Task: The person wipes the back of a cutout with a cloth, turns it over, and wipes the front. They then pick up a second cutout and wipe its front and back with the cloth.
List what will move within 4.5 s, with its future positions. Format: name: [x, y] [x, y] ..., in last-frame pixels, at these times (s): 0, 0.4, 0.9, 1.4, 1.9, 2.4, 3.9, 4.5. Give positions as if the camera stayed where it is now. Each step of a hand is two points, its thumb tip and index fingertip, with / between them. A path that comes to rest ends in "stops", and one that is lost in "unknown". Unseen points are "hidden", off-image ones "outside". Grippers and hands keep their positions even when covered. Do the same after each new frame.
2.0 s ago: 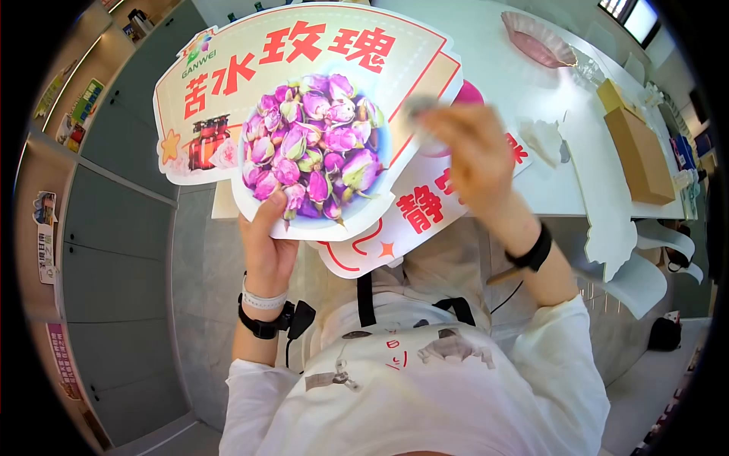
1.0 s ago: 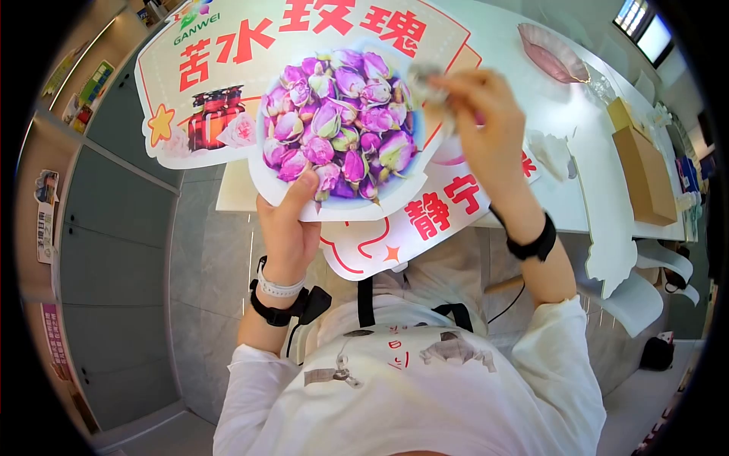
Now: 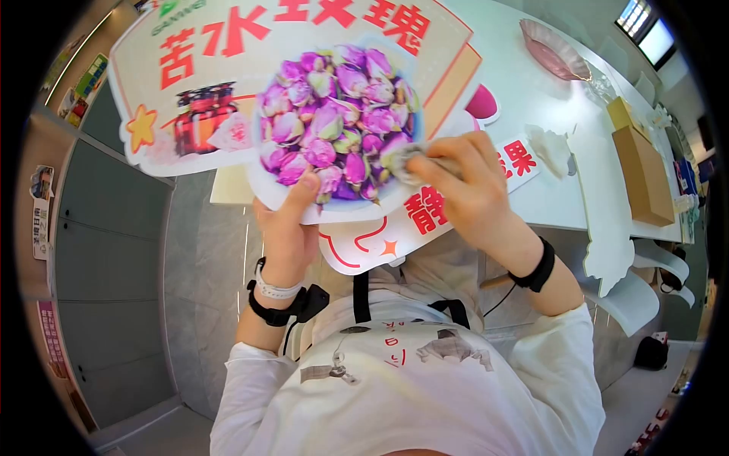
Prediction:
fan-shaped rose cutout sign: [302, 71] [310, 81] [323, 88] [325, 91] [332, 101] [334, 101] [287, 100] [289, 97]
crumpled grey-white cloth: [407, 163] [415, 179] [462, 101] [454, 122] [483, 134] [437, 165] [416, 185] [414, 179]
left hand: [309, 177]/[293, 144] [323, 184]/[311, 160] [319, 183]/[311, 146] [257, 188]/[294, 132] [258, 201]/[302, 134] [269, 210]/[301, 140] [344, 221]/[336, 163] [347, 228]/[345, 174]
right hand: [429, 181]/[422, 162] [431, 199]/[418, 178] [470, 105]/[474, 89] [459, 137]/[460, 116] [481, 149]/[480, 123] [439, 183]/[433, 161] [391, 174]/[392, 163] [392, 168]/[394, 160]

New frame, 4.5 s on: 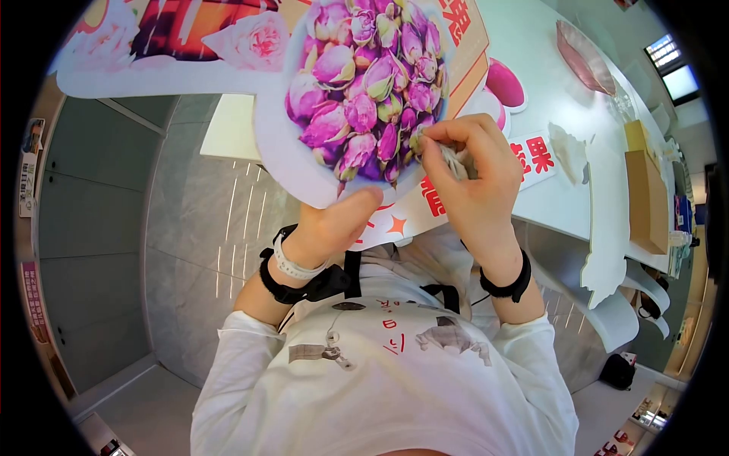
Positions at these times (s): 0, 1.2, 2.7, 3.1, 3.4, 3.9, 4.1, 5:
fan-shaped rose cutout sign: [319, 40] [383, 41] [376, 49] [388, 62] [400, 56] [390, 57] [384, 53] [401, 48]
crumpled grey-white cloth: [453, 160] [315, 103] [379, 128] [406, 163] [440, 184] [441, 51] [447, 88] [388, 133]
left hand: [363, 201]/[372, 140] [387, 198]/[394, 142] [387, 193]/[388, 138] [287, 150]/[360, 117] [285, 113]/[382, 87] [374, 202]/[392, 126] [358, 216]/[381, 129] [371, 219]/[386, 148]
right hand: [429, 142]/[435, 134] [373, 144]/[319, 99] [367, 196]/[314, 152] [400, 243]/[352, 213] [445, 258]/[402, 239] [449, 103]/[424, 44] [450, 155]/[429, 90] [388, 199]/[309, 157]

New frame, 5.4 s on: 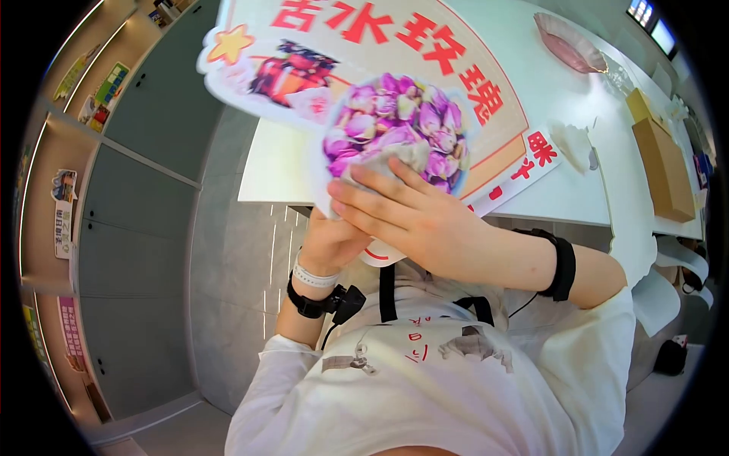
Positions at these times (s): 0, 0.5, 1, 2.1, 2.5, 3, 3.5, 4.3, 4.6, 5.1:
fan-shaped rose cutout sign: [370, 82] [383, 93] [371, 96] [372, 96] [373, 101] [392, 67] [388, 105] [337, 88] [318, 85] [335, 98]
crumpled grey-white cloth: [391, 163] [470, 91] [520, 144] [540, 123] [538, 140] [532, 144] [535, 116] [463, 219] [504, 193] [439, 255]
left hand: [359, 237]/[357, 164] [368, 236]/[369, 156] [318, 239]/[322, 152] [318, 232]/[325, 160] [309, 228]/[323, 161] [351, 208]/[381, 161] [373, 232]/[371, 188] [363, 199]/[354, 167] [372, 195]/[369, 164] [367, 196]/[374, 165]
right hand: [387, 232]/[339, 203] [455, 144]/[424, 99] [519, 188]/[488, 154] [542, 142]/[532, 110] [529, 160]/[525, 130] [517, 152]/[517, 135] [521, 107]/[514, 99] [451, 222]/[441, 202] [499, 199]/[499, 176] [459, 249]/[436, 235]

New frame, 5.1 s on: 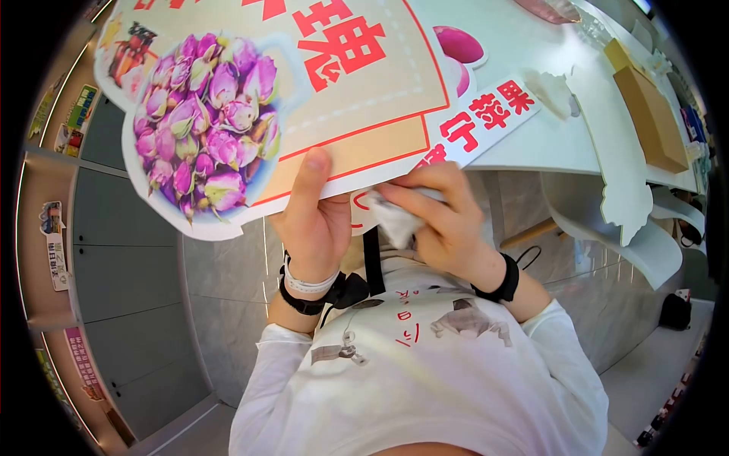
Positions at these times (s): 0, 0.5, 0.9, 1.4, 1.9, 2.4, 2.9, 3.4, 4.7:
fan-shaped rose cutout sign: [251, 63] [244, 70] [243, 69] [242, 69] [233, 70] [233, 75] [237, 80] [240, 78] [276, 59]
crumpled grey-white cloth: [396, 214] [434, 157] [408, 186] [423, 163] [423, 156] [415, 187] [384, 156] [401, 144] [508, 159]
left hand: [297, 156]/[306, 124] [303, 158]/[306, 127] [295, 161]/[303, 127] [304, 162]/[297, 132] [307, 165]/[299, 134] [299, 165]/[290, 134] [291, 150]/[300, 129] [294, 152]/[307, 131] [327, 160]/[338, 130]
right hand: [422, 206]/[387, 191] [423, 168]/[418, 144] [434, 181]/[401, 165] [442, 167]/[411, 142] [435, 160]/[415, 132] [426, 178]/[401, 160] [408, 169]/[384, 145] [424, 158]/[396, 135] [517, 147]/[498, 129]

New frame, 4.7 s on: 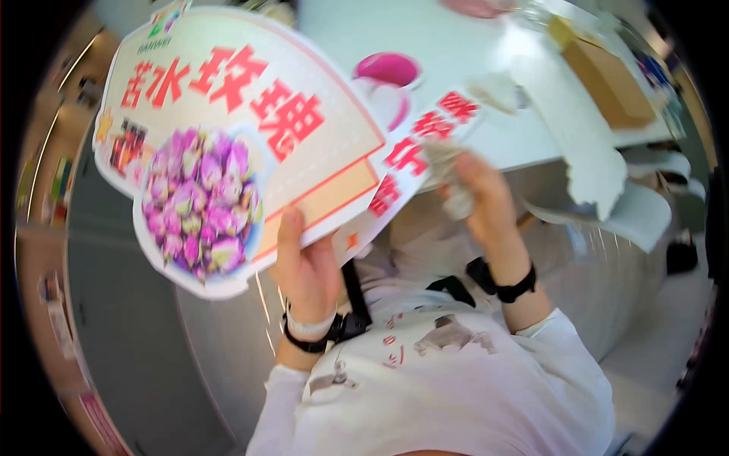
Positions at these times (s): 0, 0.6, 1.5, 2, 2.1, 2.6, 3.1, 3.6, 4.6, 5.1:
fan-shaped rose cutout sign: [228, 139] [651, 116] [555, 210] [526, 207] [497, 207] [634, 51] [454, 227] [644, 90] [674, 149] [633, 144]
crumpled grey-white cloth: [449, 174] [649, 244] [676, 239] [643, 165] [629, 171] [649, 178] [669, 205] [685, 232] hidden hidden
left hand: [283, 216]/[290, 187] [469, 238]/[474, 208] [346, 213]/[382, 194] [350, 197]/[380, 168] [295, 202]/[314, 170] [216, 208]/[247, 173] [216, 216]/[233, 190] [215, 219]/[229, 193] [225, 210]/[238, 185] [225, 207]/[237, 186]
right hand: [454, 161]/[436, 148] [664, 226]/[657, 226] [667, 234]/[677, 230] [641, 174]/[642, 158] [625, 172]/[626, 165] [654, 151]/[666, 155] [633, 269]/[655, 255] [696, 206]/[705, 196] [695, 243]/[696, 230] [698, 233]/[694, 218]

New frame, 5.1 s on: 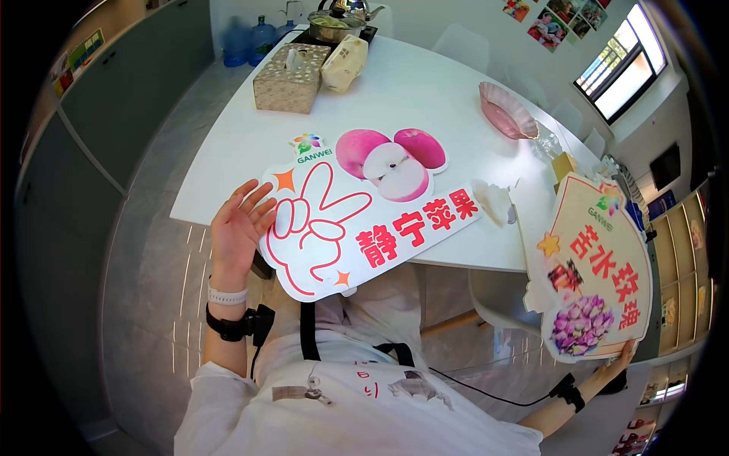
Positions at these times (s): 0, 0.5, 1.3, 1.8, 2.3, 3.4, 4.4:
fan-shaped rose cutout sign: [590, 274] [602, 314] [580, 271] [609, 410] [623, 387] [594, 277] [599, 401]
left hand: [238, 194]/[255, 180] [237, 195]/[256, 181] [239, 193]/[258, 178] [242, 189]/[258, 177] [242, 187]/[258, 175] [250, 192]/[259, 179] [254, 192]/[264, 179]
right hand: [632, 347]/[630, 336] [631, 332]/[628, 322] [629, 327]/[625, 313] [628, 338]/[627, 323] [618, 330]/[614, 322] [597, 333]/[596, 318] [597, 338]/[595, 323]

